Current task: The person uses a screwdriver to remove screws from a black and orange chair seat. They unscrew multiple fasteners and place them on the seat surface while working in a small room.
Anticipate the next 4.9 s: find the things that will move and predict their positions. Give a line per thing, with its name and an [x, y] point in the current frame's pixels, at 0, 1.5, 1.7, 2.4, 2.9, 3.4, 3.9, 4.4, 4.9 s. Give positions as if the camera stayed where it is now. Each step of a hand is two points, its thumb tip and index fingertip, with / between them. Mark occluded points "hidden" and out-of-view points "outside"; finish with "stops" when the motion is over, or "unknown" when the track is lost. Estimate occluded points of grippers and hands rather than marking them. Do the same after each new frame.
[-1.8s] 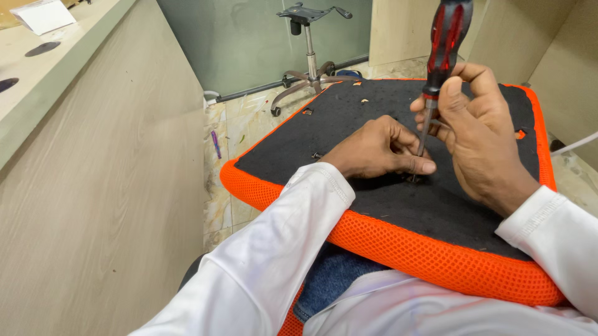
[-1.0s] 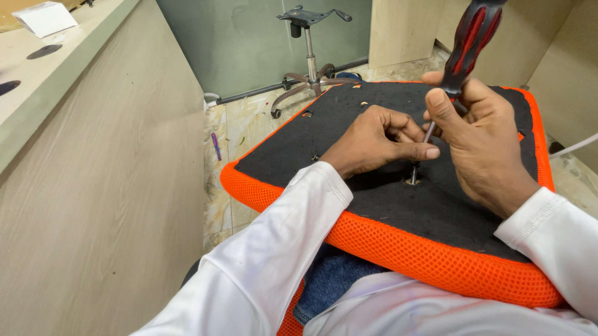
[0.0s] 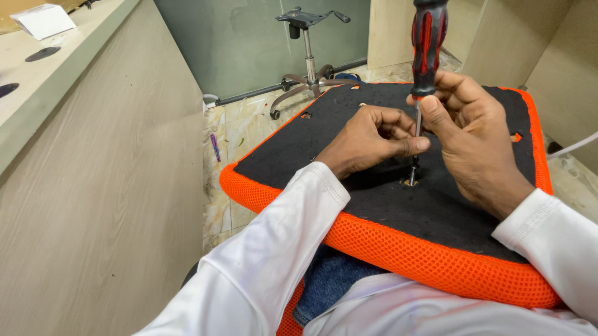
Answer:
red and black screwdriver: [424, 75] [430, 73] [425, 72] [438, 72] [433, 73] [430, 72] [441, 70] [436, 68] [434, 68]
left hand: [425, 146]/[420, 141] [423, 142]/[431, 138] [423, 143]/[431, 136] [424, 138]/[431, 141] [426, 146]/[423, 139] [428, 144]/[431, 140] [422, 139]/[435, 132] [426, 145]/[420, 141] [427, 148]/[424, 146]
right hand: [425, 98]/[421, 77] [418, 110]/[420, 80] [420, 110]/[420, 79] [420, 108]/[418, 86] [424, 100]/[425, 78] [438, 88]/[425, 83] [451, 80]/[420, 82] [446, 79]/[431, 86] [435, 82]/[422, 71]

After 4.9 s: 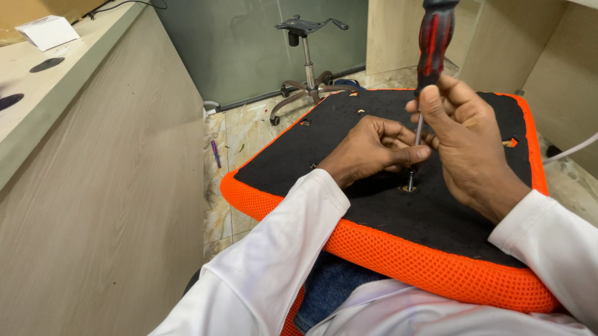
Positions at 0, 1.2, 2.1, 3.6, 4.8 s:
red and black screwdriver: [428, 77] [422, 79] [427, 77] [436, 79] [494, 77]
left hand: [424, 153]/[421, 151] [425, 159]/[426, 152] [420, 155]/[432, 150] [424, 169]/[433, 162] [422, 170]/[424, 160]
right hand: [430, 90]/[417, 80] [436, 88]/[416, 90] [443, 85]/[409, 93] [451, 84]/[423, 85] [469, 82]/[446, 86]

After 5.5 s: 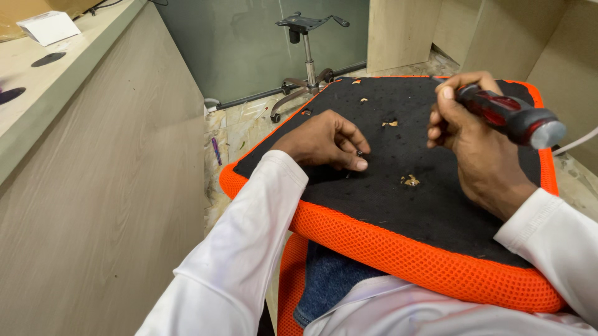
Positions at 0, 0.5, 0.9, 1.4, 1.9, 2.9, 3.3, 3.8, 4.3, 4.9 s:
red and black screwdriver: [491, 106] [474, 116] [475, 118] [511, 110] [493, 110] [444, 103] [460, 96] [465, 107] [484, 98] [431, 115]
long black screw: [356, 159] [336, 162] stops
left hand: [361, 168]/[367, 154] [345, 166]/[349, 149] [335, 134]/[334, 128] [328, 119]/[326, 117] [369, 140]/[370, 135] [376, 152]/[379, 146] [423, 186]/[420, 178] [435, 204]/[409, 188] [430, 198]/[412, 183] [446, 187]/[412, 187]
right hand: [443, 90]/[444, 92] [423, 97]/[414, 124] [431, 97]/[428, 107] [473, 84]/[458, 100] [451, 89]/[441, 109] [401, 105]/[409, 116] [418, 88]/[417, 115] [427, 92]/[428, 102] [450, 85]/[454, 93] [427, 126]/[431, 101]

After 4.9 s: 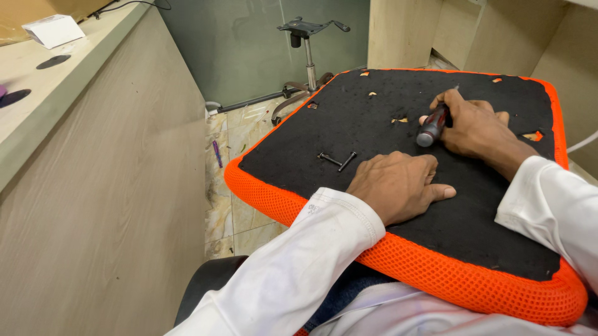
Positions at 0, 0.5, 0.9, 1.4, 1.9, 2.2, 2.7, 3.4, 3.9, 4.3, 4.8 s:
red and black screwdriver: [437, 119] [437, 110] [445, 108] [453, 114] [464, 124] [471, 127] [491, 140] [487, 158] [487, 165] [492, 161] [493, 152]
black and orange chair seat: [413, 166] [414, 168] [418, 171] [421, 175] [430, 180] [437, 180] [449, 181] [441, 177] stops
left hand: [454, 190]/[420, 190] [452, 191]/[422, 189] [445, 192]/[416, 194] [434, 194]/[414, 192] [407, 200]/[393, 198] [396, 203]/[383, 194] [385, 199]/[376, 190] [348, 187]/[342, 182] [344, 186]/[341, 180] [394, 207]/[391, 197] [467, 255]/[490, 243]
right hand: [433, 130]/[437, 105] [433, 115]/[448, 101] [445, 111]/[455, 92] [465, 113]/[460, 94] [475, 128]/[474, 112] [488, 128]/[480, 112] [508, 138]/[504, 132] [505, 160]/[498, 147] [508, 167]/[501, 155] [502, 172]/[507, 149] [498, 163]/[509, 146]

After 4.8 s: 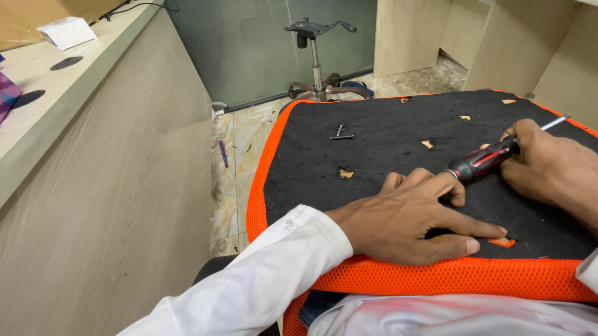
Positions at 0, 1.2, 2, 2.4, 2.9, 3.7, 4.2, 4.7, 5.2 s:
red and black screwdriver: [499, 152] [551, 93] [581, 121] [580, 114] [577, 100] [588, 98] [579, 93] [578, 92] [535, 80]
left hand: [468, 253]/[492, 242] [474, 219]/[473, 201] [475, 181]/[498, 171] [488, 186]/[519, 177] [502, 189]/[534, 178] [517, 191]/[526, 172] [516, 187]/[513, 177] [517, 186]/[514, 178] [538, 202]/[520, 191]
right hand: [503, 163]/[515, 147] [516, 105]/[526, 125] [569, 99]/[560, 113] [561, 98]/[555, 114] [536, 111]/[551, 110] [553, 107]/[562, 109] [542, 103]/[555, 106] [543, 105]/[551, 107] [513, 117]/[540, 111]

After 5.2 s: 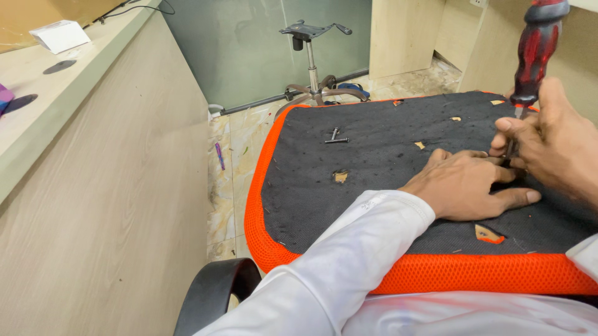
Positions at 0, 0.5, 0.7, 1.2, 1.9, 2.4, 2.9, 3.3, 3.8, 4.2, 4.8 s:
red and black screwdriver: [527, 86] [541, 89] [538, 91] [532, 94] [523, 92] [499, 97] [473, 95] [459, 98] [452, 93] [434, 94] [419, 95]
black and orange chair seat: [436, 174] [436, 174] [436, 174] [427, 182] [428, 180] [427, 184] [420, 180] [410, 178] [404, 172] stops
left hand: [532, 204]/[514, 194] [528, 219]/[518, 190] [520, 225]/[514, 192] [504, 232]/[503, 197] [400, 305]/[437, 220] [348, 283]/[412, 220] [296, 239]/[363, 200] [275, 219]/[331, 185] [268, 202]/[323, 172] [265, 194]/[314, 167] [409, 156]/[424, 152]
right hand: [507, 122]/[533, 116] [507, 122]/[532, 110] [503, 124]/[526, 111] [498, 128]/[524, 118] [500, 126]/[514, 108] [480, 133]/[496, 119] [457, 130]/[470, 120] [437, 129]/[457, 121] [425, 128]/[441, 115] [410, 130]/[425, 112] [409, 131]/[424, 121]

